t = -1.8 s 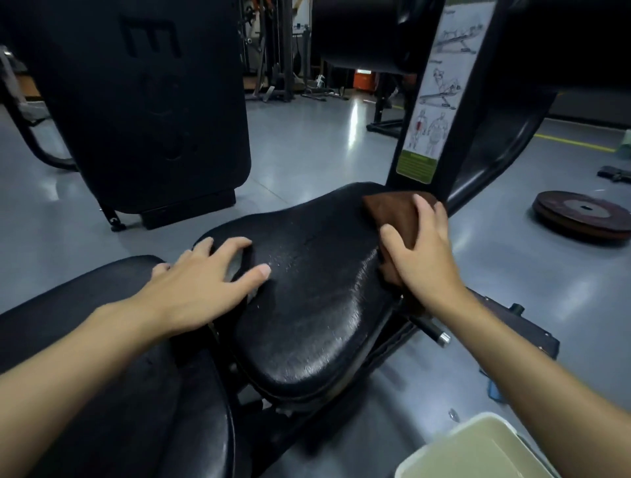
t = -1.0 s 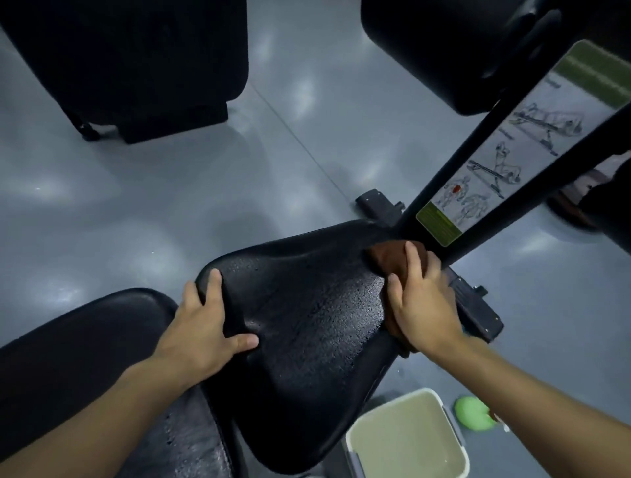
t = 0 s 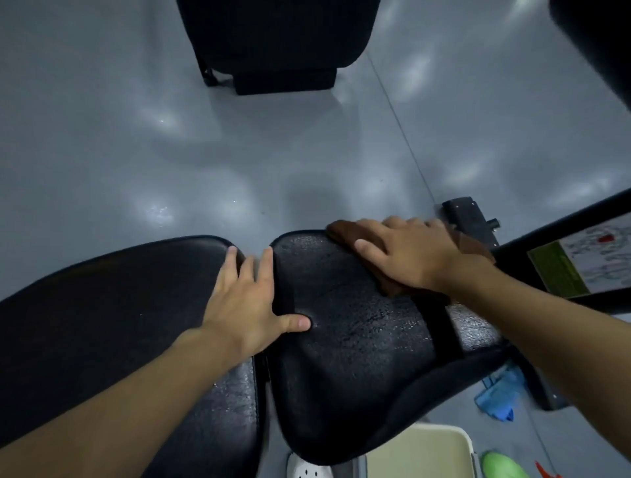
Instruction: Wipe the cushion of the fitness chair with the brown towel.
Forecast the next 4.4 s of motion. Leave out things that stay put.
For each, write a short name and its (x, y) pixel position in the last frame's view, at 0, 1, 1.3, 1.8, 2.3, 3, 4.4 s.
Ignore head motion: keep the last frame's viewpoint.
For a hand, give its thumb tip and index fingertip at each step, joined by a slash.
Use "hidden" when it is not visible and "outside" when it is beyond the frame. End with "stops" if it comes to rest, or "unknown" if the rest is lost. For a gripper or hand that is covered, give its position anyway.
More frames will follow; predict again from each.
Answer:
brown towel: (404, 252) (304, 252) (294, 284) (291, 319) (309, 394) (389, 429) (350, 453)
left hand: (311, 315)/(270, 240) (244, 335)/(227, 274) (239, 339)/(219, 282) (223, 367)/(230, 326) (216, 394)/(227, 371) (272, 394)/(293, 354) (242, 405)/(259, 348)
right hand: (355, 240)/(359, 221) (234, 273)/(250, 262) (218, 313)/(248, 302) (228, 335)/(258, 331) (241, 415)/(272, 394) (385, 460)/(353, 417) (351, 458)/(328, 432)

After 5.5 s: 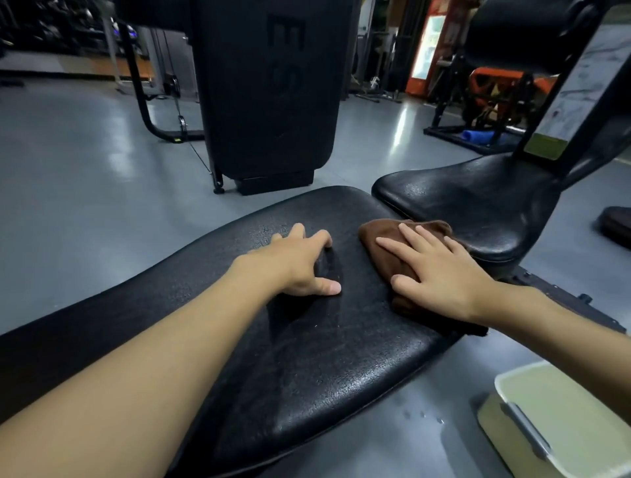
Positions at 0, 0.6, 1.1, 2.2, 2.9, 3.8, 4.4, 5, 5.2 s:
brown towel: (414, 264) (344, 200) (376, 227) (330, 196) (431, 295) (306, 204) (396, 301) (316, 240) (290, 213)
left hand: (339, 290)/(328, 249) (331, 291)/(307, 237) (330, 289)/(304, 236) (316, 297)/(293, 238) (318, 299)/(287, 247) (295, 309)/(267, 253) (298, 312)/(265, 256) (278, 319)/(246, 259) (275, 319)/(245, 258)
right hand: (397, 278)/(376, 236) (324, 208)/(319, 188) (355, 235)/(337, 212) (302, 203)/(296, 190) (423, 335)/(368, 287) (273, 213)/(264, 198) (376, 339)/(324, 294) (284, 255)/(270, 232) (256, 224)/(249, 207)

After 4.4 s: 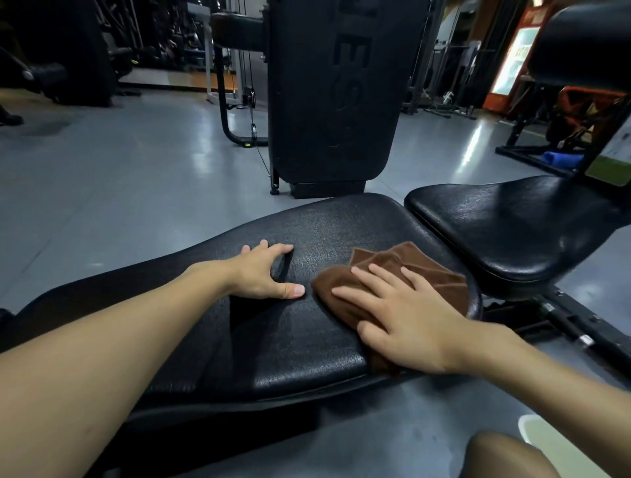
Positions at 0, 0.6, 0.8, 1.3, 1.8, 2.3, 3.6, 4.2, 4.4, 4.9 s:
brown towel: (389, 296) (338, 238) (320, 213) (341, 266) (350, 303) (298, 222) (290, 251) (275, 275) (279, 323) (264, 327)
left hand: (307, 295)/(291, 246) (289, 299)/(275, 246) (287, 299)/(274, 246) (288, 298)/(273, 248) (259, 313)/(248, 256) (256, 312)/(249, 255) (237, 316)/(222, 259) (209, 278)/(187, 247) (229, 260)/(227, 244) (311, 336)/(302, 292)
right hand: (362, 323)/(330, 282) (306, 247)/(299, 226) (289, 218)/(287, 204) (306, 278)/(294, 251) (311, 330)/(297, 287) (269, 228)/(266, 213) (259, 268)/(251, 246) (241, 300)/(231, 271) (248, 322)/(240, 310) (323, 263)/(304, 249)

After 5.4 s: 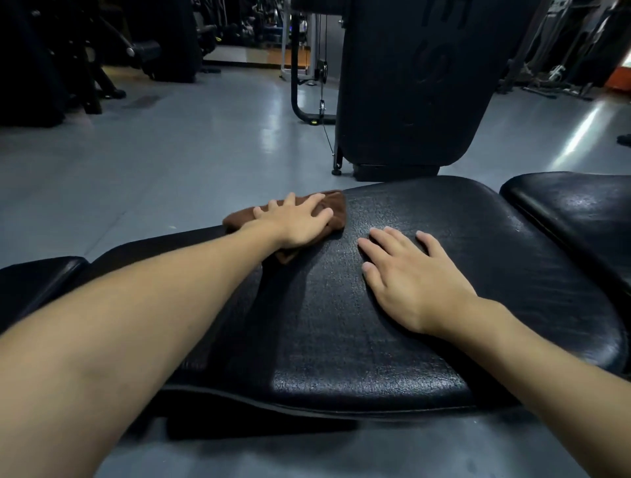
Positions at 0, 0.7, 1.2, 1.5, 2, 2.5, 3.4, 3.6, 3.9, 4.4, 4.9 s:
brown towel: (291, 219) (267, 334) (258, 232) (256, 233) (221, 316) (228, 242) (195, 318) (201, 289) (207, 245) (174, 281) (162, 294)
left hand: (331, 210)/(321, 195) (312, 354)/(304, 292) (295, 227)/(288, 209) (288, 229)/(283, 212) (252, 339)/(255, 284) (260, 241)/(255, 220) (229, 328)/(232, 283) (232, 294)/(235, 260) (234, 242)/(233, 222) (193, 293)/(207, 260) (184, 303)/(200, 267)
right hand: (366, 259)/(360, 232) (340, 254)/(335, 232) (309, 259)/(322, 229) (313, 256)/(323, 229) (296, 248)/(300, 235) (272, 268)/(287, 235) (245, 268)/(254, 245) (245, 269)/(259, 229) (241, 271)/(260, 226) (193, 291)/(235, 252) (160, 311)/(208, 251)

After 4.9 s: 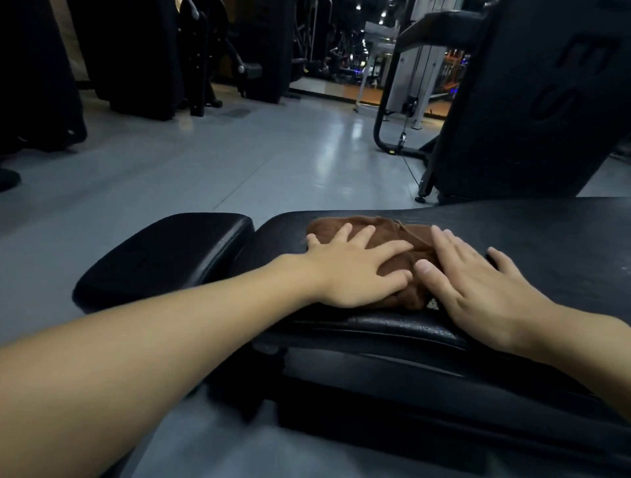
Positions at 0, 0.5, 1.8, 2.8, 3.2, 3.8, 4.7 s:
brown towel: (371, 258) (370, 227) (321, 254) (308, 237) (304, 238) (408, 224) outside
left hand: (410, 269)/(410, 239) (411, 227)/(398, 212) (350, 254)/(345, 229) (338, 224)/(332, 212) (236, 217)/(255, 204) (373, 227)/(363, 223) (505, 243)/(465, 224)
right hand: (426, 264)/(430, 223) (417, 265)/(420, 242) (390, 277)/(403, 248) (367, 277)/(366, 252) (251, 231)/(265, 216) (382, 210)/(388, 216) outside

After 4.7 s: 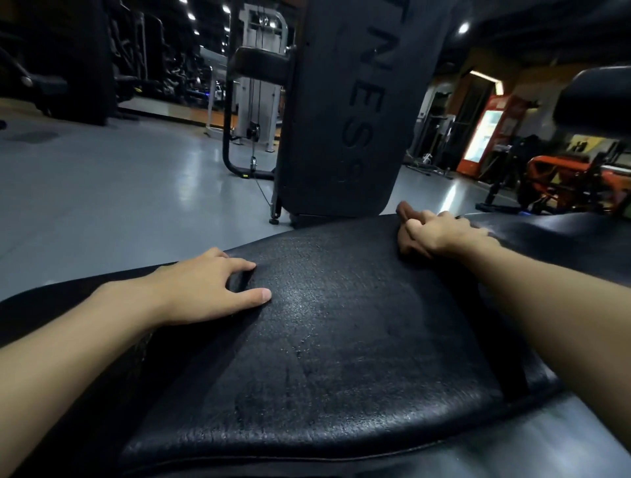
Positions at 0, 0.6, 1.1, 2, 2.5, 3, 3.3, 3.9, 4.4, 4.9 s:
brown towel: (434, 233) (390, 252) (149, 302) (101, 338) (360, 275) (509, 283) (520, 314) (224, 398) outside outside
left hand: (274, 290)/(259, 264) (209, 319)/(211, 286) outside outside (265, 363)/(271, 319) (307, 373)/(312, 320) (279, 369)/(293, 323) (10, 421)/(80, 382) outside outside
right hand: (413, 219)/(421, 214) (344, 250)/(355, 233) (69, 316)/(107, 277) (17, 356)/(28, 317) (323, 273)/(313, 253) (474, 270)/(462, 252) (478, 295)/(474, 271) (139, 391)/(173, 334) outside (133, 363)/(157, 332)

